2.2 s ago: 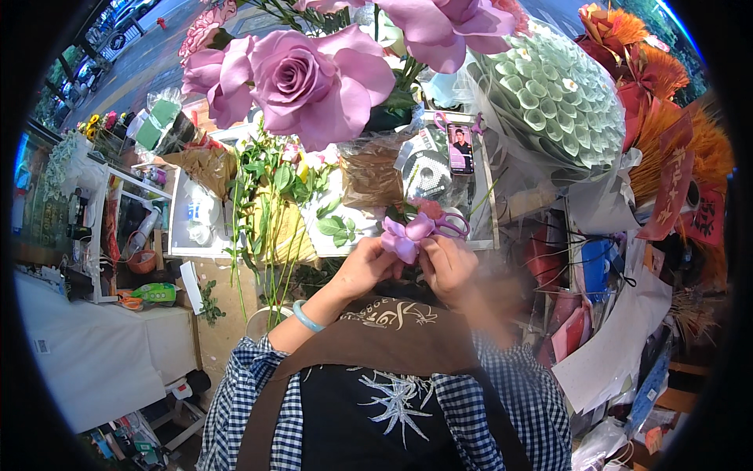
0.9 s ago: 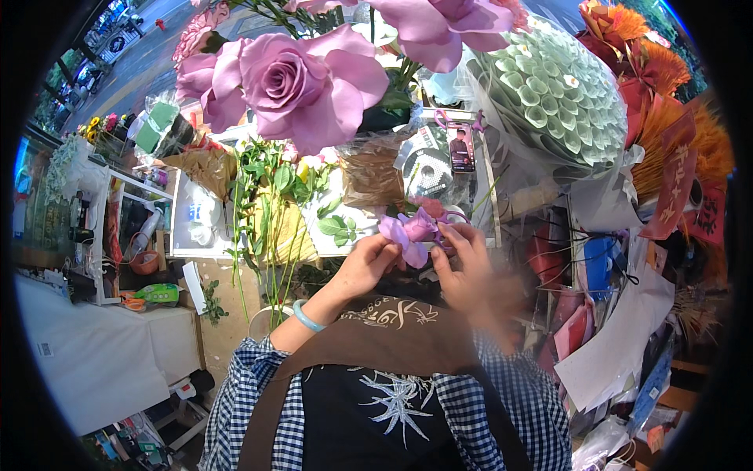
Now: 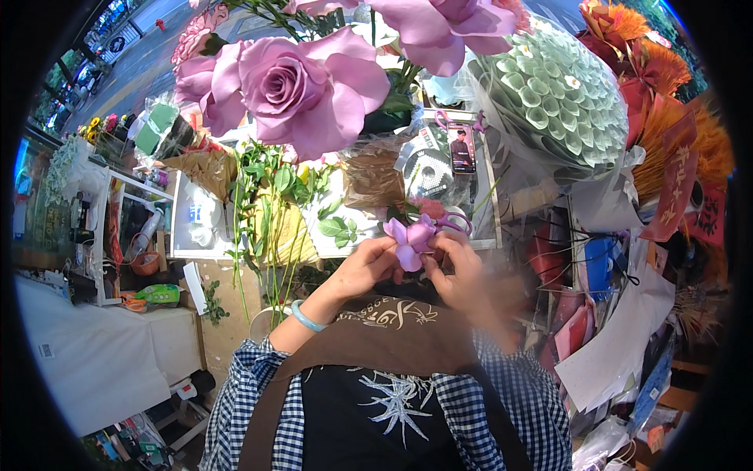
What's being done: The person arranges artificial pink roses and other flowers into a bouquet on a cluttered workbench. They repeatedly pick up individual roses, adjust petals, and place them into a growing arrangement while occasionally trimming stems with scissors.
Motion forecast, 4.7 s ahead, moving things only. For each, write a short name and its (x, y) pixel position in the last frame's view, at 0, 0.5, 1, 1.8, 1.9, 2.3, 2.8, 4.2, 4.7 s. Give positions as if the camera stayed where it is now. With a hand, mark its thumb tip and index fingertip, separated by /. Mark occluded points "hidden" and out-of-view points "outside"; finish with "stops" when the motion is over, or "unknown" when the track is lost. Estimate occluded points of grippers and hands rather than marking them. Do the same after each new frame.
right hand: (427, 259)/(434, 244) (424, 258)/(427, 249) (425, 259)/(427, 253) (428, 265)/(426, 253) (429, 264)/(426, 251) (429, 258)/(428, 252) (416, 267)/(413, 255) (426, 251)/(436, 226) (425, 255)/(432, 247)

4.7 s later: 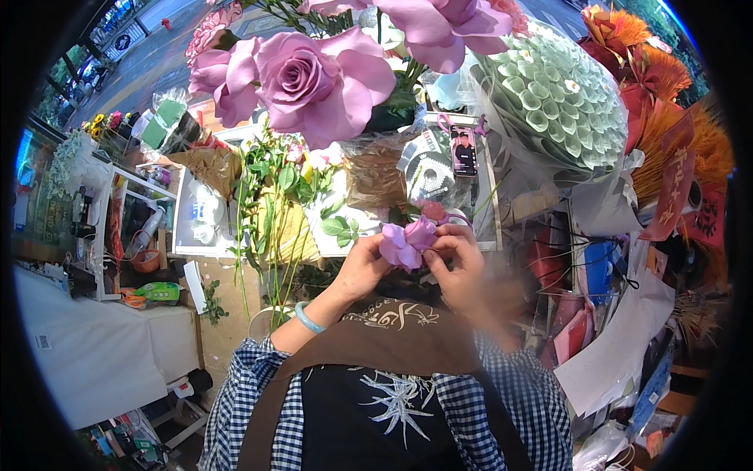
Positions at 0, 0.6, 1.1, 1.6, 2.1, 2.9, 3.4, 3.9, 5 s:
long-stemmed pink-purple rose: (406, 243) (405, 245) (407, 247) (408, 247) (411, 251) (405, 243) (415, 257) (417, 263) (420, 269)
left hand: (398, 258)/(409, 250) (401, 257)/(410, 257) (400, 260)/(408, 261) (402, 255)/(409, 264) (400, 265)/(410, 269) (400, 256)/(408, 247) (413, 271)/(412, 248) (409, 275)/(410, 258) (402, 273)/(405, 261)
right hand: (427, 252)/(433, 245) (425, 261)/(426, 251) (427, 264)/(424, 249) (430, 262)/(425, 249) (432, 268)/(425, 247) (437, 261)/(439, 245) (407, 266)/(409, 248) (391, 278)/(390, 260) (385, 294)/(382, 274)

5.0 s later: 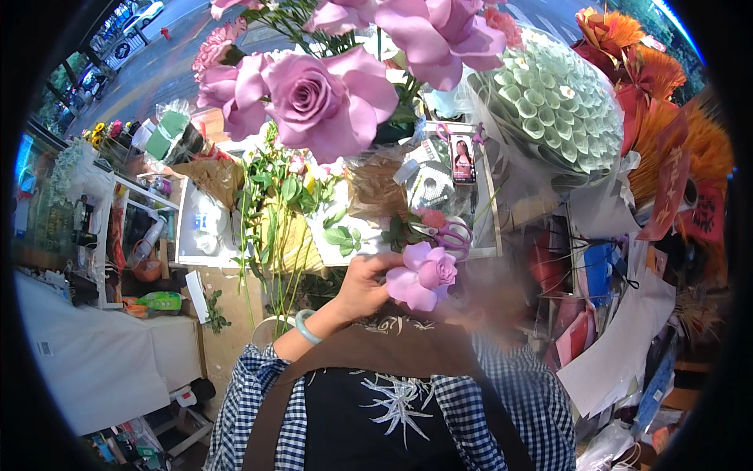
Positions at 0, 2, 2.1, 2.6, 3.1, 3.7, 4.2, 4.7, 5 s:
long-stemmed pink-purple rose: (422, 276) (252, 298) (239, 297) (217, 295) (221, 297) (261, 284) (268, 261) (278, 259) (278, 252)
purple-handled scissors: (451, 235) (448, 257) (447, 257) (440, 248) (466, 278) (431, 311) (442, 302) (438, 309) (431, 323)
left hand: (404, 280)/(408, 268) (345, 271)/(349, 263) (333, 269)/(338, 262) (310, 273)/(317, 269) (301, 270)/(309, 266) (356, 264)/(362, 260) (362, 269)/(369, 266) (363, 281)/(376, 275) (367, 287)/(381, 277)
right hand: (388, 301)/(385, 282) (460, 252)/(450, 230) (462, 254)/(454, 234) (455, 257)/(448, 230) (467, 292)/(470, 267) (423, 322)/(415, 301) (437, 320)/(440, 292) (441, 333)/(439, 295) (434, 346)/(428, 308)

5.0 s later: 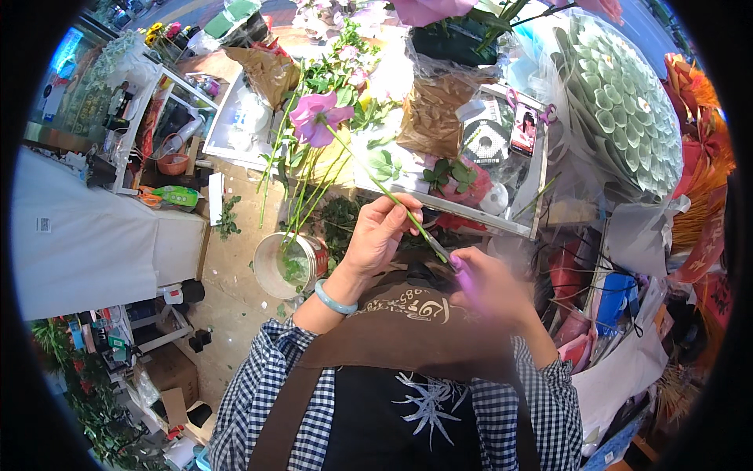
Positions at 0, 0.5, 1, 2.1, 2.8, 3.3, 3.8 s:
long-stemmed pink-purple rose: (320, 119) (386, 168) (561, 207) (623, 36) (604, 64) (634, 78) (634, 78)
purple-handled scissors: (458, 267) (499, 210) hidden hidden hidden hidden (511, 204)
left hand: (399, 208)/(416, 204) (421, 217)/(425, 210) (461, 210)/(479, 191) (489, 135)/(488, 95) (496, 134)/(497, 95) (348, 117)/(347, 103) (345, 117)/(332, 106)
right hand: (446, 301)/(453, 258) (496, 216)/(508, 199) (475, 212)/(483, 197) (537, 55)/(534, 60) (513, 65)/(518, 65) (500, 190)/(502, 184) (448, 282)/(447, 265)

